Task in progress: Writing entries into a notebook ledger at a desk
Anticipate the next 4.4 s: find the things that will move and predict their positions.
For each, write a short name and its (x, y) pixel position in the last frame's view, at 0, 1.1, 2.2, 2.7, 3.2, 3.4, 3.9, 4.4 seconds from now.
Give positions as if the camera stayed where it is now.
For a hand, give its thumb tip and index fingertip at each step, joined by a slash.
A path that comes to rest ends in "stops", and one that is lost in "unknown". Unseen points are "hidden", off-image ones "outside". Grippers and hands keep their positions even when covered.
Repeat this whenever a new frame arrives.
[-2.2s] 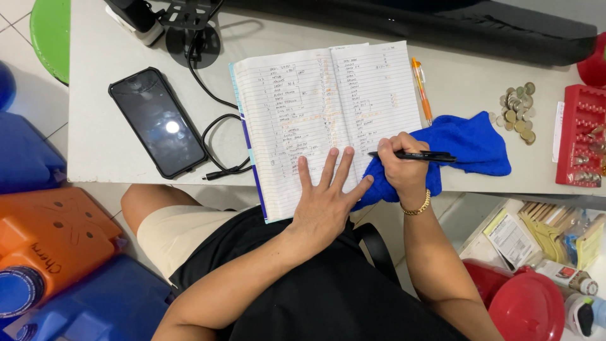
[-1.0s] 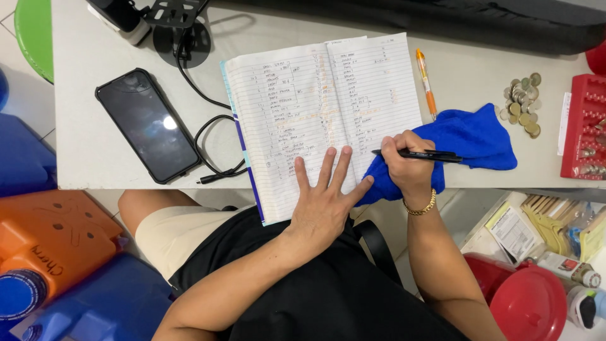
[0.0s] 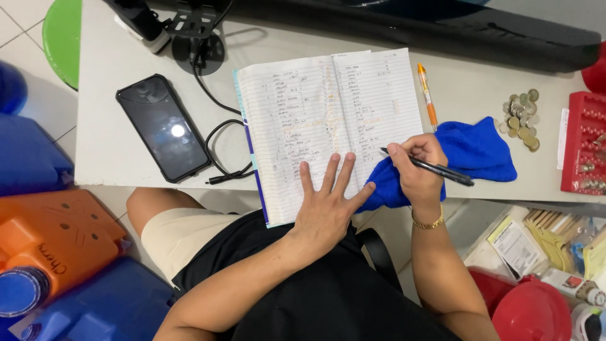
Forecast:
black pen: (427, 166) (416, 150) (415, 150) (413, 152) (412, 153) (412, 153) (413, 155) (420, 154)
right hand: (393, 141)/(403, 148) (404, 132)/(397, 151) (404, 134)/(396, 156) (400, 136)/(393, 157) (399, 137)/(392, 155) (399, 137)/(391, 155) (399, 139)/(392, 157) (406, 142)/(398, 152)

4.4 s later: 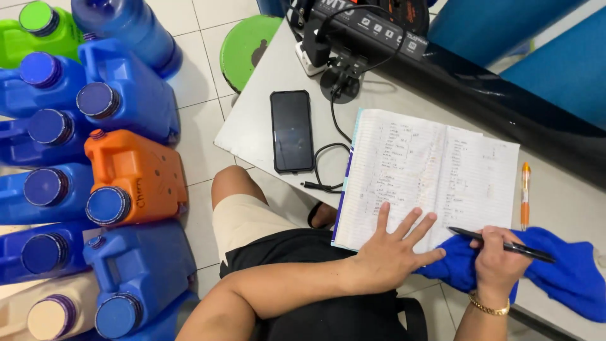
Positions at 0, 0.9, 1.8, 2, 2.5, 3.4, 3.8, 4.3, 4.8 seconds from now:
black pen: (502, 244) (503, 245) (502, 244) (502, 244) (502, 246) (501, 245) (503, 246) (507, 255) (490, 254)
left hand: (405, 261)/(444, 249) (407, 263)/(444, 251) (406, 267)/(445, 251) (407, 266)/(445, 251) (407, 266)/(445, 251) (408, 266)/(445, 252) (407, 266)/(445, 251) (413, 262)/(447, 256) (418, 262)/(446, 255)
right hand: (490, 228)/(477, 234) (491, 229)/(478, 239) (490, 228)/(477, 237) (491, 228)/(477, 237) (491, 229)/(478, 236) (491, 229)/(477, 237) (492, 229)/(479, 237) (482, 228)/(491, 227) (462, 223)/(463, 243)

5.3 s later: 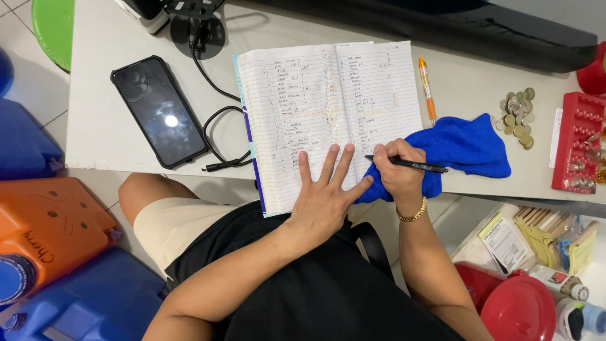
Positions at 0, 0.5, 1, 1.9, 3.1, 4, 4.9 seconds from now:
black pen: (406, 163) (408, 162) (408, 162) (410, 161) (427, 155) (418, 154) (417, 158)
right hand: (378, 144)/(386, 163) (380, 144)/(387, 164) (383, 143)/(389, 163) (384, 142)/(391, 163) (406, 129)/(406, 133) (389, 135)/(404, 132) (387, 138)/(399, 134)

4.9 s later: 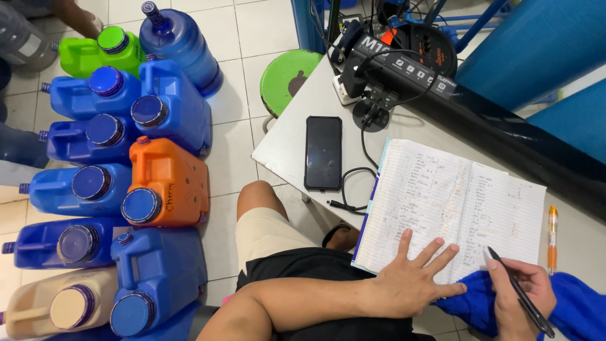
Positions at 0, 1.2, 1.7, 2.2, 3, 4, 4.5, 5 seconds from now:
black pen: (521, 292) hidden hidden hidden (529, 291) (521, 292) (529, 263) (530, 268)
left hand: (428, 299)/(466, 285) (449, 300)/(472, 291) unknown
right hand: (492, 257)/(507, 260) (479, 245)/(480, 258) unknown

